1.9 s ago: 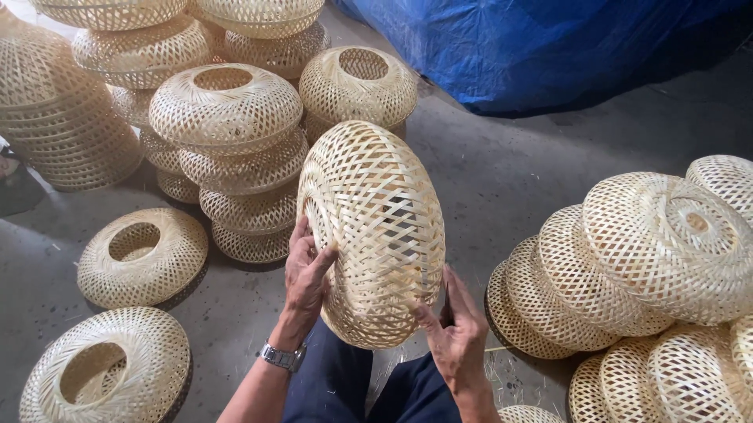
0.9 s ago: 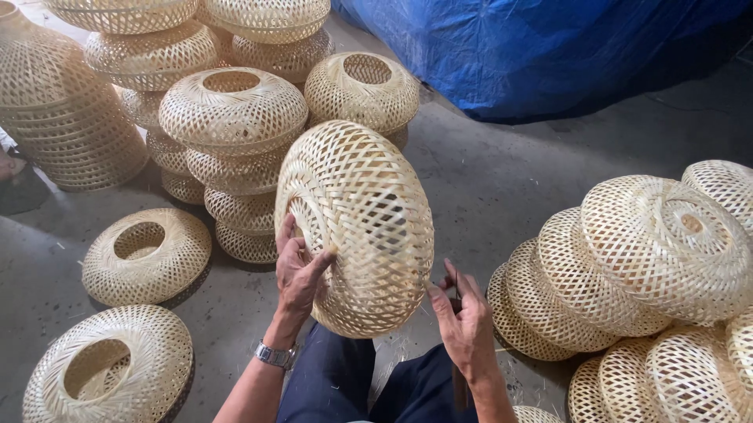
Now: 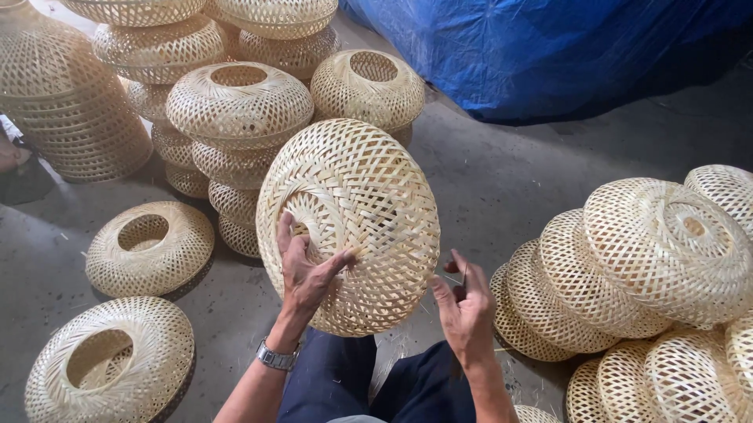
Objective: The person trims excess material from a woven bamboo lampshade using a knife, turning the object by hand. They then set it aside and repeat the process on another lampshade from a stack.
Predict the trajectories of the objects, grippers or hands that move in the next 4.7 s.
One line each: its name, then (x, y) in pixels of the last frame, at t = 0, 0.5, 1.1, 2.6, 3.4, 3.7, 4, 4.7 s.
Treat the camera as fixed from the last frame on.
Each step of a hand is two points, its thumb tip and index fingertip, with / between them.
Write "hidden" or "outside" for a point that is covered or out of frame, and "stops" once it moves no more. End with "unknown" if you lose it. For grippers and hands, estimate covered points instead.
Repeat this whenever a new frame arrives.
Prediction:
woven bamboo lampshade: (348, 226) (349, 215) (343, 218) (358, 247) (369, 267) (367, 267) (367, 268) (367, 256)
knife with wooden handle: (460, 311) (463, 303) (499, 319) (452, 304) (445, 306) (441, 307) (440, 305) (457, 328)
left hand: (352, 254)/(326, 241) (365, 270)/(325, 243) (360, 264)/(320, 236) (336, 268)/(323, 256) (345, 286)/(336, 275) (343, 288)/(335, 276) (341, 290)/(334, 281) (345, 270)/(335, 261)
right hand: (433, 282)/(451, 254) (428, 279)/(461, 230) (430, 294)/(441, 247) (421, 296)/(436, 264) (416, 302)/(427, 281) (411, 311)/(418, 271) (409, 315)/(414, 277) (418, 323)/(433, 291)

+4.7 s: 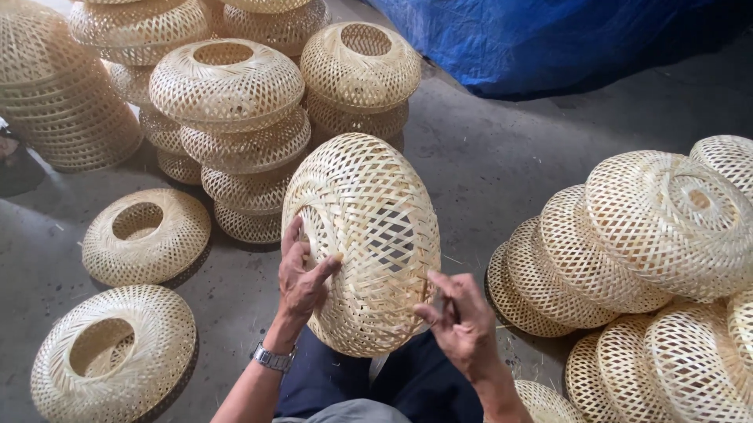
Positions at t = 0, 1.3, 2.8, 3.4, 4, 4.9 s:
woven bamboo lampshade: (361, 243) (366, 257) (364, 249) (358, 238) (358, 237) (377, 218)
knife with wooden handle: (452, 313) (451, 295) (470, 291) (491, 292) (484, 295) (478, 301)
left hand: (339, 258)/(329, 249) (363, 274)/(332, 252) (369, 270)/(338, 244) (368, 267)/(337, 214) (368, 267)/(337, 227) (355, 237)/(338, 223)
right hand: (412, 309)/(427, 276) (415, 315)/(424, 266) (440, 287)/(442, 263) (441, 290)/(438, 267) (437, 290)/(434, 270) (436, 288)/(457, 248)

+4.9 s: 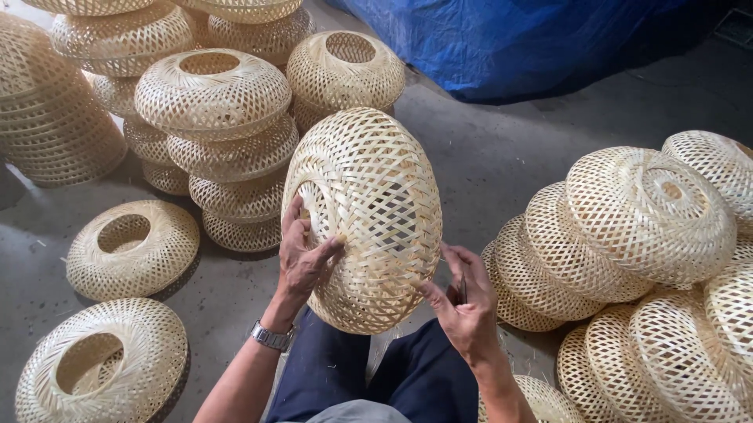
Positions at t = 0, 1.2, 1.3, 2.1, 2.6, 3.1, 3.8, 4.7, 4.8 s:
woven bamboo lampshade: (362, 220) (364, 211) (366, 207) (356, 222) (349, 229) (352, 227) (336, 229) (352, 220) (350, 223)
knife with wooden handle: (464, 296) (442, 322) (438, 324) (443, 293) (448, 316) (430, 330) (451, 299) (440, 320) (432, 322)
left hand: (342, 240)/(325, 227) (349, 237)/(335, 219) (350, 238)/(334, 215) (351, 258)/(323, 233) (350, 277)/(310, 244) (343, 254)/(319, 238) (343, 263)/(304, 239) (328, 243)/(316, 230) (329, 243)/(315, 231)
right hand: (422, 286)/(442, 246) (408, 293)/(434, 246) (403, 295)/(438, 250) (403, 276)/(427, 243) (428, 287)/(450, 247) (389, 308)/(424, 260) (403, 292)/(412, 261) (404, 292)/(426, 245) (396, 292)/(426, 251)

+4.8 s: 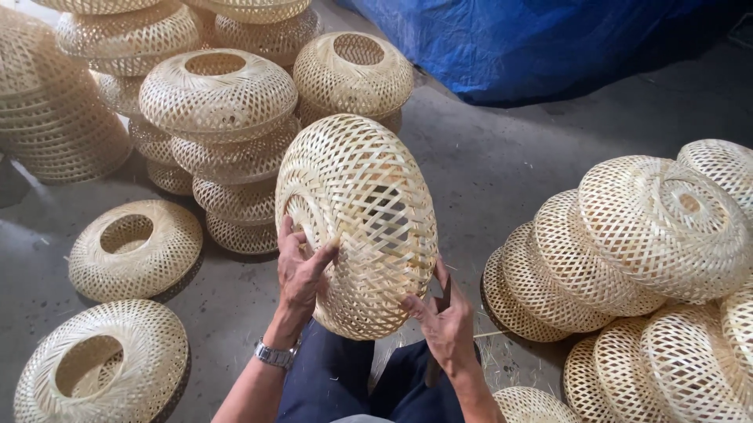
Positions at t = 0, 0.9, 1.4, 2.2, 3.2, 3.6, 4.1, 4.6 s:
woven bamboo lampshade: (356, 226) (350, 227) (353, 231) (345, 208) (356, 234) (345, 217) (354, 223) (340, 231)
knife with wooden handle: (439, 329) (438, 328) (441, 333) (461, 319) (438, 341) (460, 336) (460, 316) (461, 320)
left hand: (334, 246)/(320, 233) (356, 268)/(319, 242) (349, 250)/(335, 252) (367, 288)/(324, 252) (365, 268)/(335, 255) (362, 276)/(319, 257) (371, 281)/(332, 254) (362, 278)/(318, 256)
right hand: (403, 298)/(433, 255) (406, 293)/(429, 256) (422, 293)/(443, 259) (446, 298)/(473, 248) (395, 302)/(434, 262) (441, 307)/(464, 264) (422, 296)/(455, 251) (432, 289)/(461, 249)

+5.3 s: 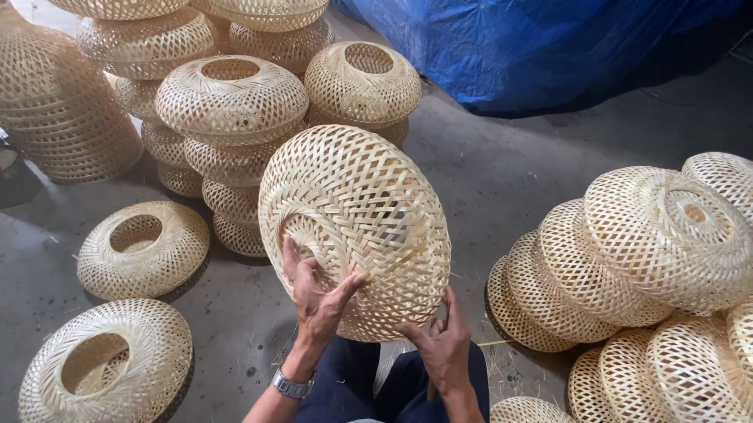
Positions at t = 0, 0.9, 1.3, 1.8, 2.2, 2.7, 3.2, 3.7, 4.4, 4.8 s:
woven bamboo lampshade: (355, 233) (350, 240) (361, 241) (353, 244) (358, 245) (358, 253) (358, 252) (346, 253) (336, 254) (341, 261)
knife with wooden handle: (438, 350) (446, 342) (448, 343) (452, 376) (447, 308) (443, 307) (432, 301) (431, 285) (402, 268) (443, 315)
left hand: (363, 278)/(323, 255) (375, 300)/(325, 265) (388, 320)/(344, 275) (385, 296)/(341, 271) (392, 307)/(349, 280) (395, 317)/(350, 288) (394, 316)/(356, 292) (393, 313)/(353, 285) (393, 311)/(360, 292) (400, 320)/(360, 299)
right hand: (402, 322)/(443, 281) (427, 317)/(460, 273) (420, 320)/(443, 285) (437, 327)/(447, 312) (413, 293)/(429, 267) (406, 296)/(425, 274) (402, 294)/(417, 261) (423, 283)/(440, 248) (390, 275)/(408, 233) (418, 262)/(427, 234)

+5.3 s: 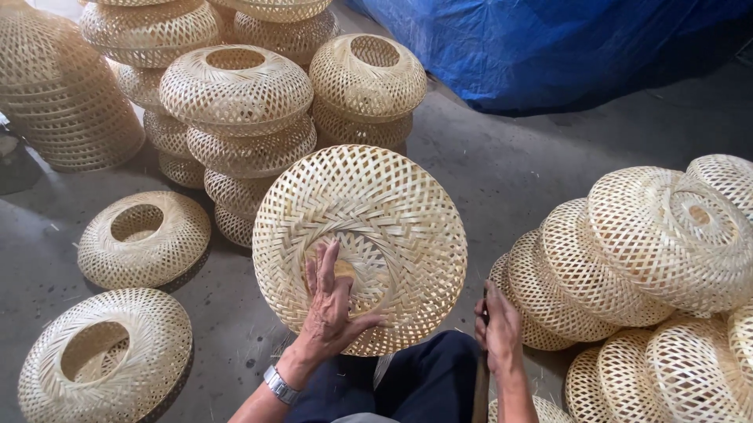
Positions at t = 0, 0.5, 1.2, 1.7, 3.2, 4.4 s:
woven bamboo lampshade: (360, 249) (372, 264) (385, 268) (362, 253) (366, 258) (347, 244)
knife with wooden handle: (484, 358) (489, 350) (484, 381) (467, 390) (451, 370) (500, 318)
left hand: (383, 322)/(353, 285) (388, 347)/(357, 305) (421, 349)/(377, 300) (397, 331)/(359, 282) (375, 297)/(346, 281) (377, 318)/(342, 277)
right hand: (494, 290)/(488, 280) (451, 304)/(476, 275) (465, 342)/(481, 308) (478, 356)/(467, 347) (421, 344)/(442, 311) (473, 279)/(486, 257)

